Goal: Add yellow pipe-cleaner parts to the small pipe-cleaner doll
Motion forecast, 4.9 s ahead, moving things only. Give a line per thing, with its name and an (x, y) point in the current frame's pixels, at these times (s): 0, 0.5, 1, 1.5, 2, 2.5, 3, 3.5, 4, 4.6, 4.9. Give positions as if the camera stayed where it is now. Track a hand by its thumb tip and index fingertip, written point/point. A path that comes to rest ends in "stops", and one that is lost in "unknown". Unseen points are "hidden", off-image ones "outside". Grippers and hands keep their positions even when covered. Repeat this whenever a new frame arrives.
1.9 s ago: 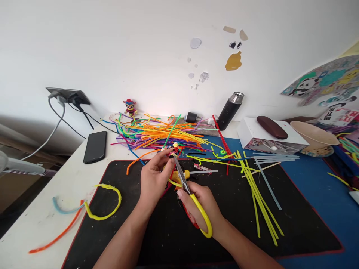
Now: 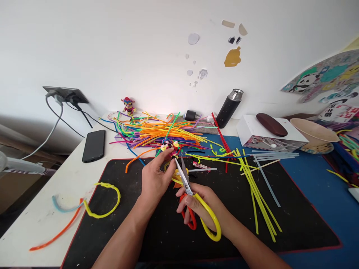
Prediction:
small pipe-cleaner doll: (171, 149) (170, 148) (168, 147) (165, 146) (163, 145) (169, 149) (168, 148) (169, 148) (170, 149) (170, 148) (165, 145)
red and yellow handled scissors: (194, 200) (193, 198) (191, 198) (189, 194) (186, 193) (185, 194) (185, 192) (185, 194) (191, 193) (204, 207) (190, 220)
bent yellow pipe cleaner: (176, 181) (176, 180) (175, 179) (174, 178) (173, 178) (173, 178) (172, 177) (174, 178) (176, 180) (172, 180) (166, 179)
left hand: (173, 159)/(174, 150) (172, 159)/(172, 150) (172, 159)/(170, 149) (170, 157)/(169, 148) (169, 157)/(169, 147) (172, 158)/(172, 149) (171, 158)/(171, 149) (173, 158)/(173, 150) (173, 159)/(173, 150) (171, 156)/(170, 148) (166, 152)/(164, 145)
right hand: (183, 196)/(178, 197) (180, 190)/(177, 196) (180, 189)/(176, 196) (180, 182)/(174, 195) (176, 183)/(175, 199) (176, 183)/(176, 201) (176, 183)/(175, 199) (175, 184)/(177, 201) (182, 183)/(183, 200) (187, 213)/(197, 217) (188, 229)/(193, 219)

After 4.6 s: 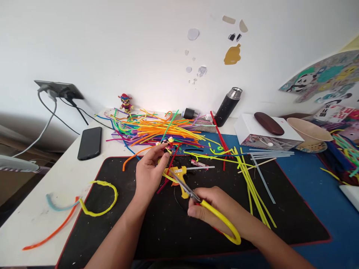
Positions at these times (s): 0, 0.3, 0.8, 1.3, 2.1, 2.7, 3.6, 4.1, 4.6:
red and yellow handled scissors: (202, 204) (188, 217) (177, 214) stops
bent yellow pipe cleaner: (169, 178) (163, 177) (167, 178) (170, 179) (174, 177) (178, 177) stops
left hand: (169, 153)/(168, 145) (164, 150)/(162, 143) (168, 151)/(166, 144) (172, 154)/(172, 148) (170, 157)/(170, 148) (172, 157)/(173, 148) (174, 159)/(174, 150) stops
right hand: (185, 211)/(194, 215) (185, 226)/(190, 216) (178, 215)/(179, 209) (176, 157)/(175, 156) (177, 155)/(176, 158) (179, 157)/(177, 157) (180, 157)/(181, 161) (179, 158)/(178, 158) (180, 159)/(178, 160)

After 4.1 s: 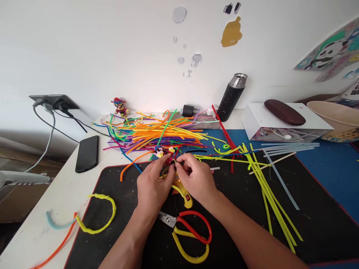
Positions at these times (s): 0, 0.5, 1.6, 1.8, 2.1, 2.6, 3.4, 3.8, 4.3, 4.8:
small pipe-cleaner doll: (167, 155) (169, 155) (173, 155) (173, 155) (174, 155) (175, 155) (179, 157) stops
bent yellow pipe cleaner: (178, 188) (180, 189) (175, 191) (176, 191) (175, 191) (176, 192) (181, 193) (182, 192) (189, 188) (191, 186)
left hand: (171, 165)/(171, 155) (171, 165)/(173, 157) (174, 162)/(173, 156) (175, 164)/(174, 157) (176, 163)/(173, 156) (177, 163)/(174, 155) (182, 165)/(177, 157) (181, 165)/(176, 159) (181, 165)/(176, 160) (184, 166)/(179, 159)
right hand: (178, 164)/(177, 164) (180, 165)/(178, 166) (177, 164)/(178, 165) (179, 164)/(179, 164) (179, 165)/(178, 164) (180, 163)/(180, 162) (185, 163)/(185, 165) (184, 165)/(184, 167) stops

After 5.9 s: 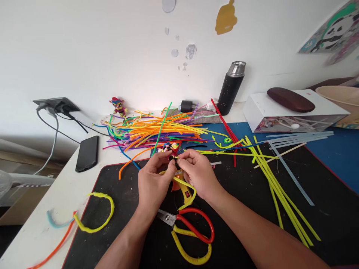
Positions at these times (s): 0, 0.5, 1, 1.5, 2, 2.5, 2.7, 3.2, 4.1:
bent yellow pipe cleaner: (187, 185) (187, 185) (185, 185) (186, 185) (184, 186) (183, 184) (184, 184) (190, 196) (189, 189)

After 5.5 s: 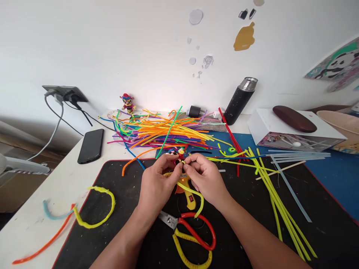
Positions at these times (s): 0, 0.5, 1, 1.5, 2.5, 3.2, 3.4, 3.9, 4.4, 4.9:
small pipe-cleaner doll: (178, 155) (166, 149) (166, 151) (162, 149) (160, 146) (164, 148) stops
red and yellow handled scissors: (182, 227) (182, 227) (183, 226) (189, 233) (208, 249) (205, 239) (207, 223) (204, 221) (200, 222) (198, 206)
bent yellow pipe cleaner: (194, 192) (182, 179) (185, 179) (179, 181) (176, 176) (178, 178) (180, 178) (180, 178) (181, 180) (177, 178)
left hand: (182, 164)/(180, 161) (170, 153)/(167, 151) (169, 155)/(168, 152) (165, 155)/(165, 152) (162, 152)/(161, 149) (166, 152)/(165, 151) stops
right hand: (181, 164)/(185, 167) (182, 200)/(185, 199) (198, 249)/(185, 229) (198, 245)/(195, 241) outside/(209, 250) outside/(188, 235) (231, 251)/(190, 217) (231, 258)/(186, 214) (235, 253)/(173, 212) (198, 187)/(177, 195)

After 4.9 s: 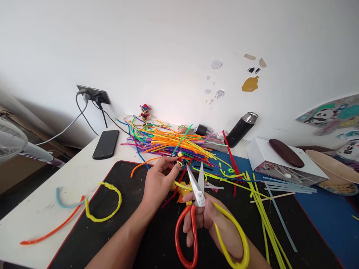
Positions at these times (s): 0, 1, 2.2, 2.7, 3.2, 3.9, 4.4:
red and yellow handled scissors: (203, 212) (195, 209) (187, 212) (189, 211) (191, 212) (196, 262) (193, 237)
bent yellow pipe cleaner: (184, 186) (180, 186) (174, 187) (174, 185) (173, 187) (178, 191) (184, 193)
left hand: (180, 164)/(178, 162) (180, 165)/(178, 163) (180, 164)/(176, 165) (176, 161)/(173, 159) (175, 159)/(172, 157) (178, 161)/(175, 158) (181, 167)/(181, 161)
right hand: (207, 195)/(185, 201) (185, 195)/(182, 209) (177, 200)/(177, 216) (180, 198)/(178, 215) (188, 203)/(176, 215) outside (196, 240)/(189, 235)

